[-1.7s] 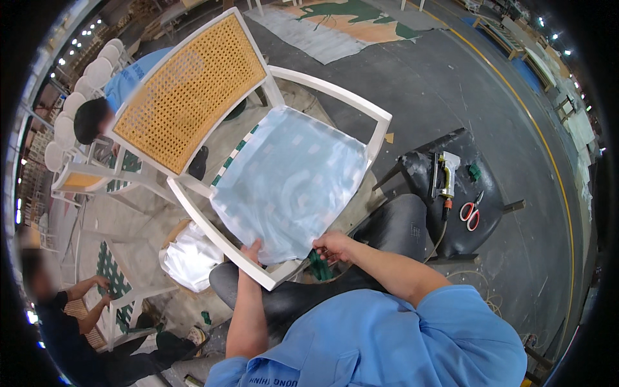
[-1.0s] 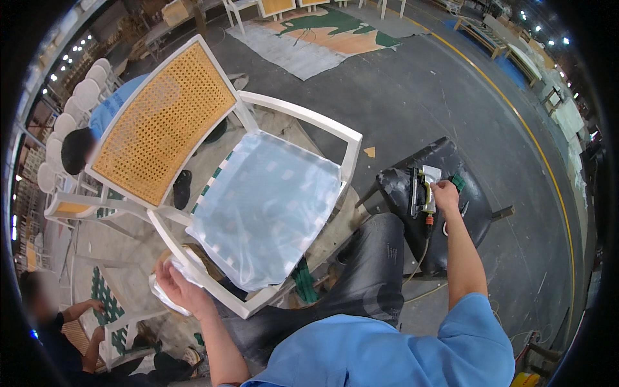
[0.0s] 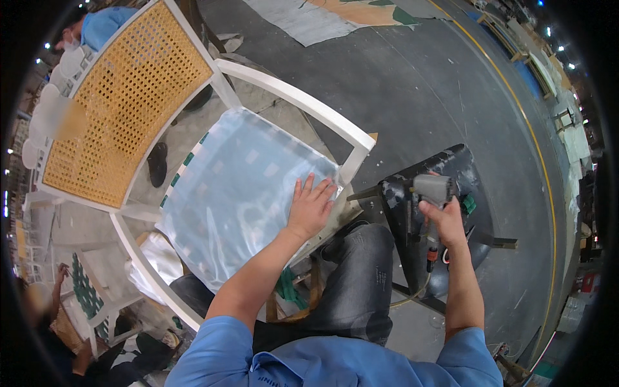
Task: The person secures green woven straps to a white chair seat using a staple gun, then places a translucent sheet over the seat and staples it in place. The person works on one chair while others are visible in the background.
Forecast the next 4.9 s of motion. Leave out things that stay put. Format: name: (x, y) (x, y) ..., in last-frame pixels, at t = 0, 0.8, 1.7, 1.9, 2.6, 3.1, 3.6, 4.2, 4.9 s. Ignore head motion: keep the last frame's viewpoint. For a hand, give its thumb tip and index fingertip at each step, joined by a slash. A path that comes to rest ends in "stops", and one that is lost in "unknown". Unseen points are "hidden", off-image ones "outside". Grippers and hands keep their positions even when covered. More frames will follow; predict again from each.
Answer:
grey pneumatic staple gun: (430, 205) (365, 192) (358, 187) (367, 193) (352, 202) (346, 205) (336, 230) (332, 232) (362, 260)
left hand: (331, 201)/(333, 181) (335, 208)/(340, 186) (328, 204)/(331, 183) (319, 212)/(323, 192) (323, 227)/(321, 200) (315, 244)/(306, 217) (306, 262)/(300, 235) (291, 262)/(299, 236) (287, 273)/(269, 247)
right hand: (419, 207)/(427, 178) (358, 205)/(355, 175) (353, 199)/(351, 167) (353, 203)/(353, 171) (338, 212)/(338, 184) (334, 214)/(338, 186) (318, 237)/(321, 210) (317, 239)/(322, 207) (345, 256)/(351, 227)

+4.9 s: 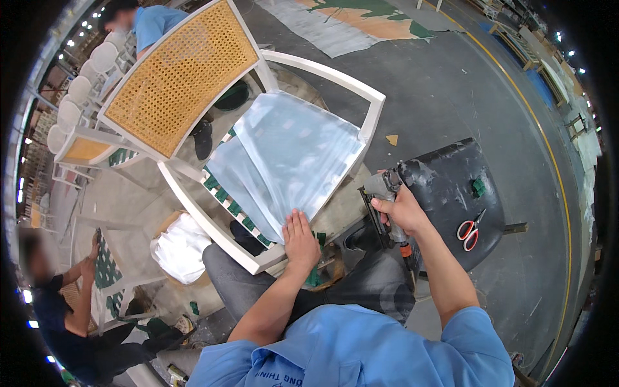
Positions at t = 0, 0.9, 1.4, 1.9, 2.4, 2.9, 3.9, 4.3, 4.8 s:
grey pneumatic staple gun: (385, 203) (343, 198) (338, 202) (335, 211) (328, 223) (322, 224) (326, 223) (321, 223) (320, 219)
translucent white fabric sheet: (285, 160) (271, 166) (272, 165) (274, 164) (276, 164) (276, 168) (271, 167) stops
left hand: (315, 239)/(300, 211) (314, 232)/(312, 203) (315, 231)/(312, 204) (306, 246)/(302, 224) (308, 246)/(304, 224) (294, 283)/(292, 278) (274, 231)/(273, 241) (269, 235)/(270, 239) (276, 237)/(278, 246)
right hand: (369, 201)/(374, 180) (327, 206)/(329, 185) (325, 210)/(332, 180) (318, 221)/(321, 196) (312, 228)/(313, 195) (310, 233)/(317, 200) (310, 233)/(318, 204) (309, 233)/(316, 204) (306, 231)/(311, 205)

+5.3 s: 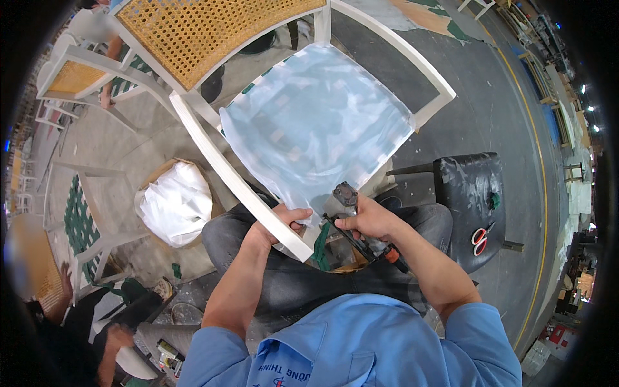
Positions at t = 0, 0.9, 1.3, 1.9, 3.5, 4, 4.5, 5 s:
grey pneumatic staple gun: (352, 213) (396, 210) (402, 215) (399, 218) (348, 221) (343, 222) stops
translucent white fabric sheet: (315, 129) (333, 133) (328, 131) (330, 133) (321, 135) (309, 133) stops
left hand: (310, 208)/(304, 220) (356, 284)/(354, 278) (312, 212)/(308, 207) (312, 219)/(306, 218) (310, 273)/(307, 266) (292, 204)/(294, 205) (296, 213)/(297, 216) (297, 219)/(295, 215)
right hand: (335, 223)/(334, 197) (382, 216)/(381, 196) (392, 222)/(391, 187) (390, 225)/(389, 187) (335, 232)/(334, 200) (332, 235)/(333, 202) stops

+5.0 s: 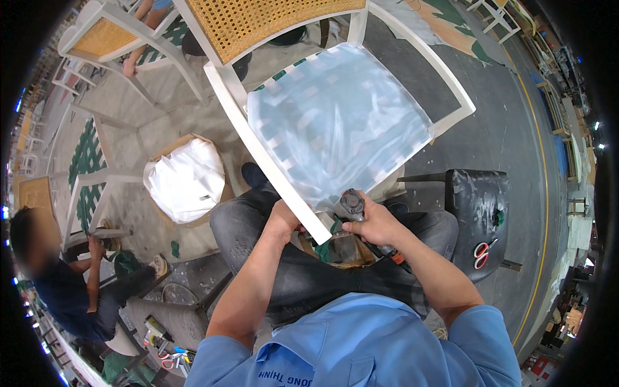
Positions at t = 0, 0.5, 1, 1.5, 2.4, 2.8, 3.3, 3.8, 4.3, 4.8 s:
grey pneumatic staple gun: (357, 216) (370, 209) (365, 210) (367, 209) (401, 207) (384, 208) (365, 214) (360, 218) (356, 233) (357, 231)
left hand: (310, 207)/(308, 203) (315, 209)/(312, 205) (314, 208)/(313, 209) (315, 204)/(311, 205) (316, 200)/(338, 212) (316, 209)/(331, 219) (317, 209)/(330, 219) (319, 207)/(330, 218) stops
right hand: (344, 226)/(348, 195) (355, 219)/(358, 189) (351, 220)/(353, 191) (351, 220)/(353, 191) (386, 211)/(389, 184) (369, 215)/(370, 185) (354, 226)/(356, 194) (351, 232)/(349, 198) (367, 239)/(344, 209) (367, 239)/(343, 209)

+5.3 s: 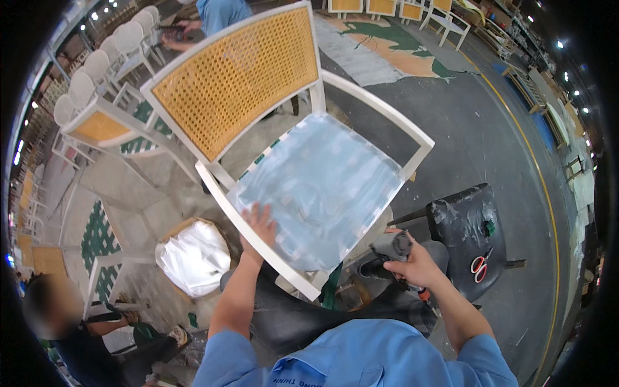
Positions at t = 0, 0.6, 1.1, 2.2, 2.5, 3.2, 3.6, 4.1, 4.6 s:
grey pneumatic staple gun: (395, 257) (423, 261) (418, 248) (332, 125) (320, 124) (324, 128) (321, 126) (311, 131) (316, 133)
translucent white fabric sheet: (314, 190) (327, 196) (327, 196) (330, 205) (328, 208) (325, 207) (325, 205) (326, 210) (323, 211)
left hand: (273, 222)/(266, 205) (249, 230)/(263, 238) (275, 268)/(276, 281) (303, 130)/(300, 133) (303, 129)/(300, 132) (290, 127)/(287, 135) (297, 140)/(289, 143) (293, 139)/(290, 148) (292, 152)/(283, 152)
right hand: (386, 267)/(387, 234) (419, 254)/(422, 228) (412, 243)/(412, 223) (321, 125)/(326, 117) (307, 124)/(314, 113) (310, 129)/(320, 114) (306, 128)/(312, 115) (296, 135)/(303, 123) (300, 137)/(309, 119)

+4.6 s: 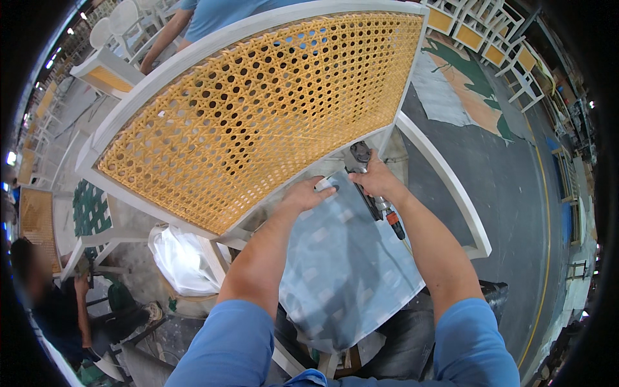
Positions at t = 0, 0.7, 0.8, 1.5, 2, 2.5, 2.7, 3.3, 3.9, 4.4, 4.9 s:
grey pneumatic staple gun: (368, 176) (361, 177) (370, 183) (393, 216) (396, 222) (403, 235) (408, 242) (388, 213) (345, 187) (340, 185) (332, 184)
translucent white fabric sheet: (340, 261) (336, 262) (337, 262) (339, 250) (343, 250) (336, 250) (336, 251) (338, 251) (339, 255) (340, 258) (327, 263)
left hand: (331, 188)/(318, 178) (301, 176)/(297, 175) (303, 186)/(297, 185) (303, 199)/(297, 196) (304, 195)/(294, 190) (292, 215)/(282, 207) (294, 207)/(290, 205) (313, 188)/(304, 191) (313, 187)/(308, 188) (312, 186)/(307, 186) (214, 317)/(219, 312)
right hand: (347, 176)/(365, 153) (342, 175)/(350, 158) (350, 178)/(358, 159) (380, 217)/(386, 197) (380, 225)/(385, 205) (395, 238)/(401, 223) (400, 242)/(404, 230) (375, 215)/(380, 200) (329, 188)/(334, 172) (323, 192)/(341, 153) (317, 191)/(335, 156)

